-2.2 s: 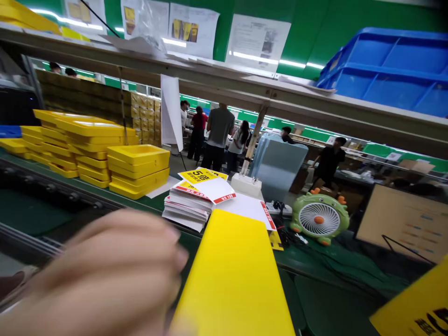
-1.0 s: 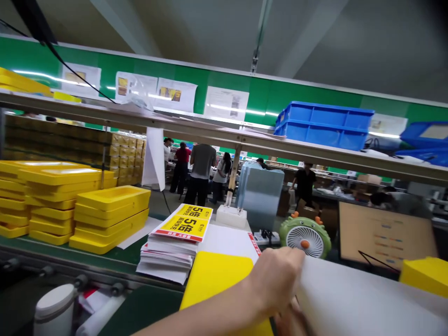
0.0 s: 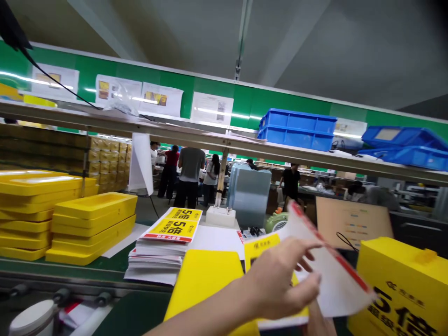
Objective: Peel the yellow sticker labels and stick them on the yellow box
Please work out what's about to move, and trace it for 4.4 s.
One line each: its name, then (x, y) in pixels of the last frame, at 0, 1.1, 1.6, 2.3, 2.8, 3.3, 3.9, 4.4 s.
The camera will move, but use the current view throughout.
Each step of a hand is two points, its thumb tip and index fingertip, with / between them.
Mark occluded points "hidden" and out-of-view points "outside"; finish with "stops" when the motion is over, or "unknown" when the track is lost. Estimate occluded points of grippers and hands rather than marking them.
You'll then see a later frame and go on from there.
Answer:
yellow sticker label: (265, 252) hidden (198, 222) (224, 205) (261, 236) (229, 276) (224, 306) (225, 306)
white backing sheet with red edge: (315, 275) (389, 329) (251, 245) hidden hidden hidden hidden hidden
left hand: (315, 281)/(322, 249) (289, 285)/(290, 300) (167, 204)/(169, 204) (223, 244)/(232, 240) outside/(230, 273) (195, 283)/(194, 287) (189, 315)/(188, 332) (190, 312)/(190, 329)

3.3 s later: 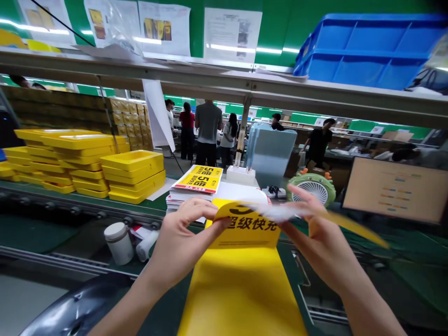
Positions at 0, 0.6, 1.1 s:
yellow sticker label: (252, 220) (244, 238) (244, 237)
left hand: (225, 221)/(224, 224) (220, 243)/(220, 254) (220, 241)/(221, 252)
right hand: (279, 222)/(277, 209) (263, 237)/(260, 231) (262, 237)/(261, 232)

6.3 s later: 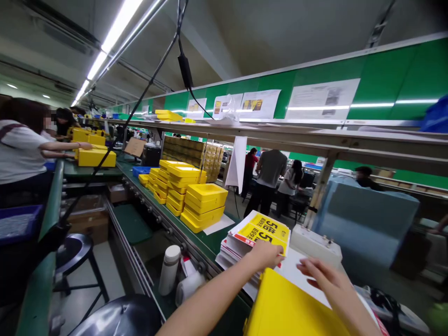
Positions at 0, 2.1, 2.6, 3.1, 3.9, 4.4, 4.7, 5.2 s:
yellow sticker label: (260, 238) (259, 229) (225, 201) outside outside outside stops
sticker sheet with red edge: (263, 233) (274, 237) (275, 235) (296, 250) stops
left hand: (286, 262)/(280, 254) (267, 215)/(263, 219) (221, 178)/(224, 182) outside/(309, 279) outside/(288, 292) outside/(282, 294) outside/(282, 297) outside/(281, 298)
right hand: (304, 263)/(300, 267) (292, 261)/(291, 255) (282, 249)/(291, 240) outside outside outside outside outside

